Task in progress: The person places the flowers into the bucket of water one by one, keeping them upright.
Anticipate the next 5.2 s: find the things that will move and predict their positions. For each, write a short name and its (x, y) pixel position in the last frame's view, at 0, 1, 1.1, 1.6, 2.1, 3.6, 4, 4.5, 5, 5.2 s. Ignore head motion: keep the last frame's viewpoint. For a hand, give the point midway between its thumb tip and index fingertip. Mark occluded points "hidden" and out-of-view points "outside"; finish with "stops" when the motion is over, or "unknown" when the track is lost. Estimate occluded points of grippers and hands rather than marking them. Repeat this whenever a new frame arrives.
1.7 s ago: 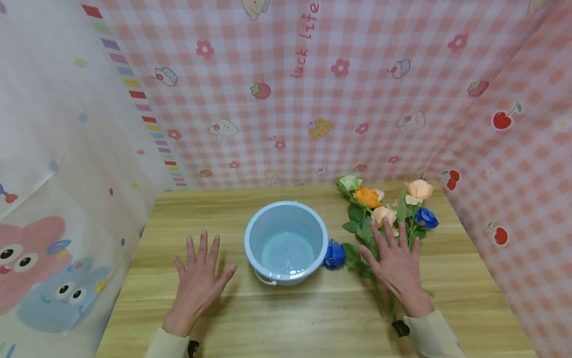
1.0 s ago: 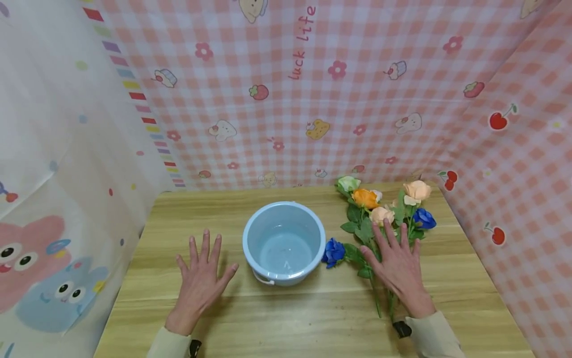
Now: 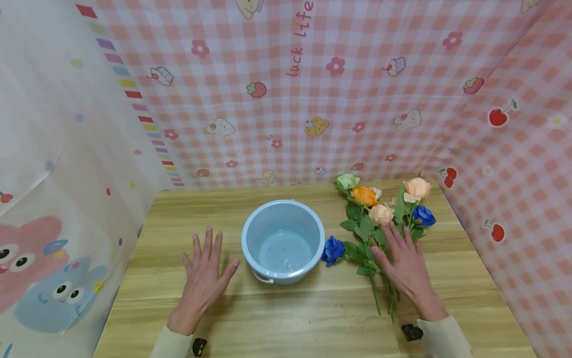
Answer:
blue rose: (353, 256) (353, 256) (353, 256) (353, 256) (353, 256) (360, 246) (360, 235) (361, 217) (351, 201) (349, 191)
left hand: (231, 244) (250, 242) (250, 242) unknown
right hand: (373, 233) (390, 250) (390, 253) (385, 263) (384, 270) (385, 269) (385, 258) (377, 243) (364, 228) (360, 221)

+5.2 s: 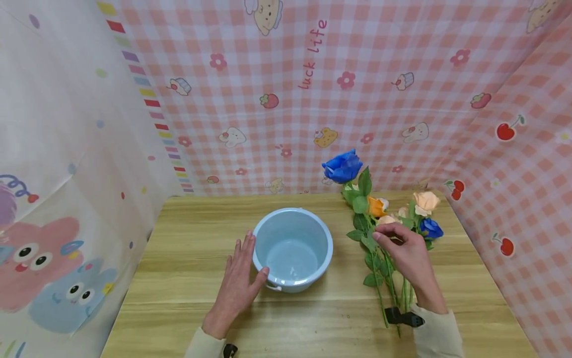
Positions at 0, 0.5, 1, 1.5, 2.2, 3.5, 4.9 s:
blue rose: (358, 200) (339, 186) (310, 183) (288, 185) (287, 201) (271, 219) (274, 227)
right hand: (368, 229) (349, 219) (321, 216) (298, 218) (289, 233) (282, 247) (316, 232)

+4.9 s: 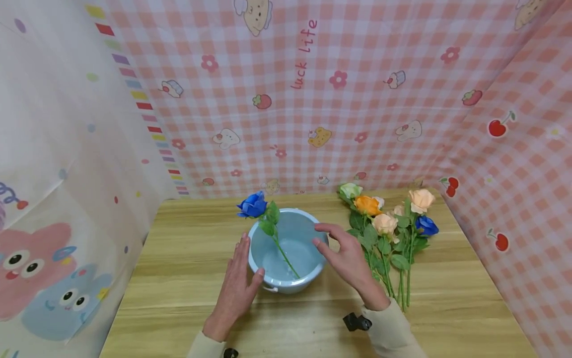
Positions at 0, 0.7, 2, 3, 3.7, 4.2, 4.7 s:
peach rose: (383, 253) (383, 253) (383, 253) (384, 252) (393, 244) (398, 236) (397, 227)
right hand: (312, 232) (371, 240) (383, 265) (382, 266) (386, 256) (391, 247) (390, 239)

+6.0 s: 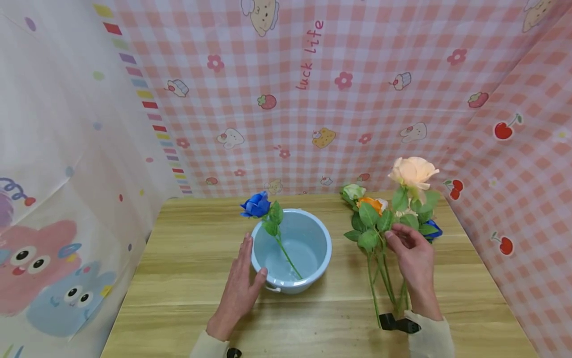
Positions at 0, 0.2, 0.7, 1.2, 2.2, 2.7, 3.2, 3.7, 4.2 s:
peach rose: (396, 215) (394, 210) (384, 198) (369, 186) (323, 184) (306, 199) (294, 208) (282, 213) (281, 218)
right hand: (382, 227) (379, 224) (370, 212) (355, 203) (315, 203) (302, 215) (293, 223) (286, 229) (286, 233)

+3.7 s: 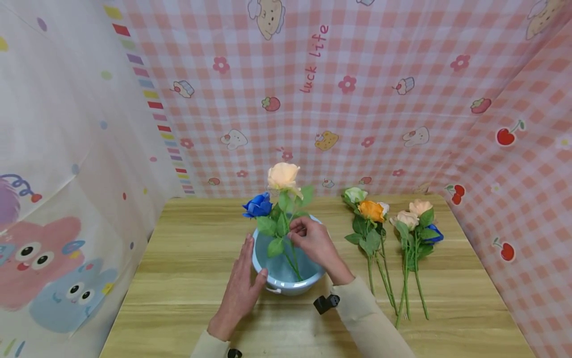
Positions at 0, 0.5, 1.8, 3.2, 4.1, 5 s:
peach rose: (284, 215) (283, 220) (283, 226) stops
right hand: (288, 231) (287, 234) (288, 235) (354, 217) (375, 241) (370, 263)

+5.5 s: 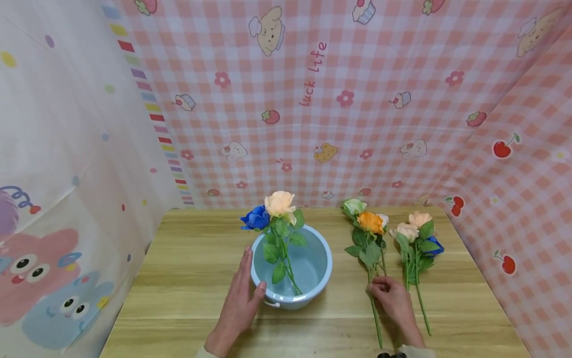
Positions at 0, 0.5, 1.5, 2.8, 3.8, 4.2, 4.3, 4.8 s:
orange rose: (369, 255) (369, 256) (373, 243) (376, 216) (369, 187) (358, 177) (355, 174) (337, 170)
right hand: (366, 278) (365, 280) (370, 268) (369, 250) (358, 230) (346, 224) (343, 223) (327, 222)

